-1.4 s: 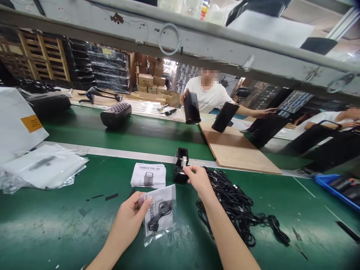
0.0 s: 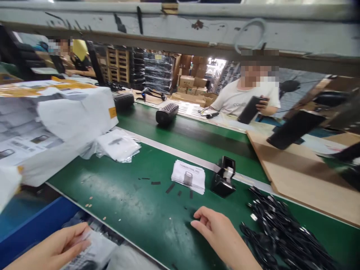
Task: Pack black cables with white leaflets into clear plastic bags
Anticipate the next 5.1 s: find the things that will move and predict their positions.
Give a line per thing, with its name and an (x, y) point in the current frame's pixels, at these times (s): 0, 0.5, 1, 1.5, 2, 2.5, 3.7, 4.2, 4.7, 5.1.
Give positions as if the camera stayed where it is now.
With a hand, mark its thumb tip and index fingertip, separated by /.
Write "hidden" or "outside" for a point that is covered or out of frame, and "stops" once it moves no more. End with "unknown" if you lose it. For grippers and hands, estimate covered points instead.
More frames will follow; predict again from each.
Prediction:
stack of clear plastic bags: hidden hidden (116, 146) (121, 145) (122, 145) (120, 148) (198, 224) (203, 220) (199, 217) (195, 215)
right hand: (195, 221)/(195, 224) (181, 226)/(181, 229) (181, 222)/(182, 228) (181, 222)/(183, 228) (182, 221)/(183, 228) (183, 219)/(183, 227) (218, 233)/(221, 210) (208, 262)/(208, 202) (226, 236)/(221, 224) (220, 232)/(218, 218)

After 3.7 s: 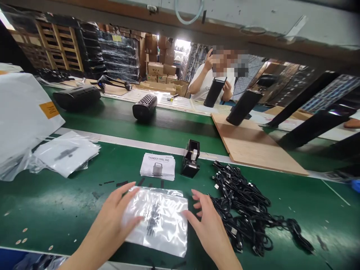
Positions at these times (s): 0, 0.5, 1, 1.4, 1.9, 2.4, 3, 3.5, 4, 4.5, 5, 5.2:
stack of clear plastic bags: (156, 220) (164, 212) (160, 211) (157, 210) (152, 214) (146, 214) stops
white leaflet: hidden hidden hidden hidden hidden (159, 165) (144, 185) (208, 210) (193, 215) (202, 219) (196, 222) (193, 237)
left hand: (141, 219)/(140, 191) (143, 240)/(158, 189) (145, 197)/(133, 179) (134, 196)/(123, 184) (145, 206)/(141, 198) (168, 209)/(163, 215) (136, 181)/(147, 182) (168, 207)/(162, 212) (164, 209)/(163, 216) (168, 212)/(164, 217) (166, 214)/(165, 221) (167, 216)/(166, 222)
right hand: (186, 215)/(189, 192) (179, 244)/(176, 189) (193, 214)/(189, 205) (186, 214)/(188, 200) (190, 211)/(186, 202) (170, 184)/(165, 173) (160, 188)/(153, 187) (217, 216)/(212, 208) (202, 223)/(199, 216) (211, 224)/(208, 217) (206, 230)/(202, 222) (202, 242)/(197, 234)

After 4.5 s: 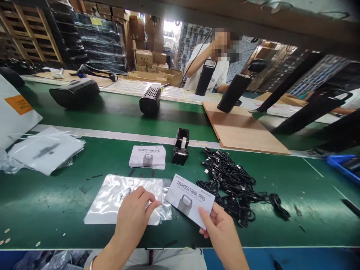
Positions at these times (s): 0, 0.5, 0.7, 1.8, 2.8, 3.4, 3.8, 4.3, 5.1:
white leaflet: (190, 201) (184, 204) (182, 218) (141, 192) (140, 194) (141, 196) (134, 216) (147, 197) (154, 197)
clear plastic bag: (129, 200) (130, 200) (130, 201) (142, 193) (143, 198) (142, 194) (132, 209) (149, 191) (154, 196)
coiled black cable: hidden hidden hidden hidden (165, 207) (151, 212) (130, 220) (146, 200) (154, 201)
left hand: (158, 199)/(154, 204) (155, 201)/(155, 207) (156, 203)/(155, 208) (162, 201)/(160, 209) (154, 193)/(152, 200) (136, 176)/(138, 181) (120, 188)/(141, 155) (141, 176)/(151, 173) (150, 181)/(147, 192)
right hand: (198, 205)/(197, 199) (192, 210)/(191, 204) (189, 221)/(187, 215) (195, 195)/(190, 193) (174, 208)/(174, 223) (137, 197)/(134, 198) (135, 196)/(132, 201) (167, 189)/(165, 175) (182, 146)/(183, 153)

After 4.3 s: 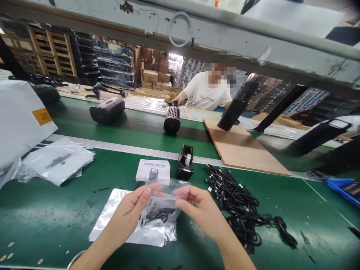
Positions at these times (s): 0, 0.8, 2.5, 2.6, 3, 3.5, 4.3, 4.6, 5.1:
white leaflet: hidden (156, 171) (151, 172) (151, 172) (168, 211) (197, 222) (192, 223) (190, 233) (193, 223)
left hand: (154, 191)/(161, 189) (161, 196)/(156, 208) unknown
right hand: (177, 206)/(175, 191) (189, 163)/(189, 169) (160, 180)/(156, 175) (159, 175)/(156, 176) (177, 201)/(176, 196) (202, 216)/(201, 224) (197, 218)/(195, 227) (196, 224)/(197, 236) (198, 219)/(195, 226)

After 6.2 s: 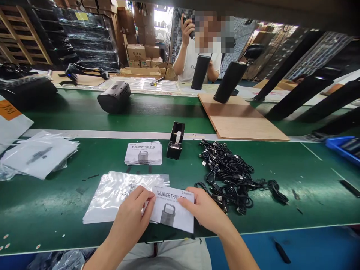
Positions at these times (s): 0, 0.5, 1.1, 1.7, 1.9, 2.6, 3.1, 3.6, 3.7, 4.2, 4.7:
white leaflet: (172, 208) (169, 202) (135, 196) (133, 196) (131, 195) (105, 190) (133, 195) (141, 194) (144, 192) stops
clear plastic bag: (128, 197) (130, 196) (136, 193) (139, 195) (137, 195) (99, 185) (133, 192) (138, 192) (140, 189) (143, 188) (142, 187)
coiled black cable: hidden hidden hidden (166, 195) (157, 201) (95, 206) (131, 198) (143, 196) (146, 194) (146, 192) (144, 192)
left hand: (153, 198)/(154, 203) (153, 196)/(154, 203) (158, 201)/(157, 207) (153, 193)/(153, 199) (151, 194)/(153, 197) (90, 173)/(110, 140) (124, 170)/(135, 169) (121, 167)/(131, 162) (101, 159)/(126, 152) (135, 172)/(140, 180) (134, 173)/(137, 182)
right hand: (179, 198)/(184, 205) (180, 194)/(181, 194) (159, 199)/(156, 205) (173, 204)/(170, 206) (163, 202)/(161, 209) (76, 183)/(92, 178) (147, 180)/(149, 169) (162, 170)/(151, 172) (167, 172)/(154, 175) (173, 140)/(176, 148) (170, 157)/(173, 164)

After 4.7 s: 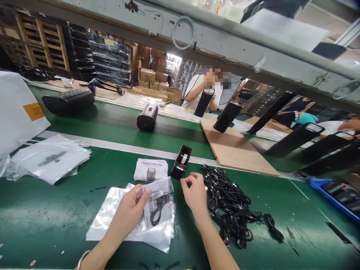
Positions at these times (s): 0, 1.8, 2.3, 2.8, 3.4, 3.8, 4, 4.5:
white leaflet: (151, 170) (151, 171) (138, 185) (195, 207) (192, 218) (186, 220) (182, 234) (164, 215)
clear plastic bag: hidden hidden hidden (135, 215) (136, 214) (137, 213) (138, 213) (146, 208)
left hand: (153, 189)/(152, 198) (126, 252)/(137, 223) (116, 193)/(131, 188) (160, 213)/(152, 216) (158, 211)/(157, 219) (159, 213)/(158, 220) (160, 215)/(158, 221) (163, 218)/(161, 222)
right hand: (182, 178)/(183, 185) (155, 179)/(154, 172) (157, 182)/(148, 183) (204, 209)/(199, 201) (203, 221)/(196, 211) (194, 224)/(190, 217) (189, 234)/(184, 229) (172, 228)/(169, 238)

